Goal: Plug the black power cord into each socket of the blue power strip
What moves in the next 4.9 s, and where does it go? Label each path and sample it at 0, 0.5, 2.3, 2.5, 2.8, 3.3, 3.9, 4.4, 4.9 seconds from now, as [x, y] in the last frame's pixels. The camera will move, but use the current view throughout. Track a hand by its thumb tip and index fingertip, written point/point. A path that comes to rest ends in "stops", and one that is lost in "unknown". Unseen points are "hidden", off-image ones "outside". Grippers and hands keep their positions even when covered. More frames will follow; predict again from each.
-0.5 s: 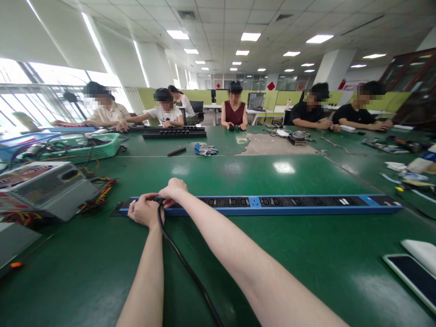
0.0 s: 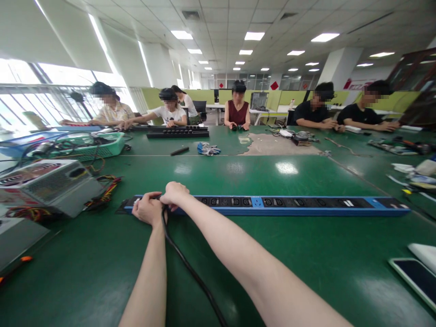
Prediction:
black power cord: [186, 263] [187, 262] [251, 241] [254, 252] [251, 256] [239, 246] [233, 246] stops
right hand: [161, 203]/[166, 202] [160, 202]/[168, 197] [188, 186]/[184, 182] [185, 192]/[182, 193] [180, 192]/[178, 193] [172, 200]/[174, 200] [174, 201]/[174, 203] [172, 203]/[175, 205] [173, 204]/[176, 206]

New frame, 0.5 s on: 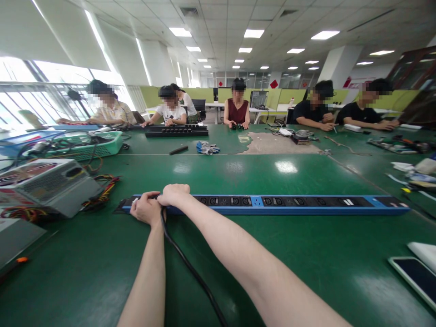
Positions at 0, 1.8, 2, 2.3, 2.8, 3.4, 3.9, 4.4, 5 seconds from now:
black power cord: [187, 262] [251, 241] [254, 252] [252, 256] [239, 246] [233, 245] [233, 245] [232, 245] [230, 241]
right hand: [160, 201]/[167, 196] [187, 185]/[184, 181] [184, 191]/[181, 192] [180, 191]/[178, 193] [172, 199]/[173, 199] [173, 200]/[173, 202] [171, 202]/[174, 204] [172, 203]/[175, 205] [178, 192]/[177, 194]

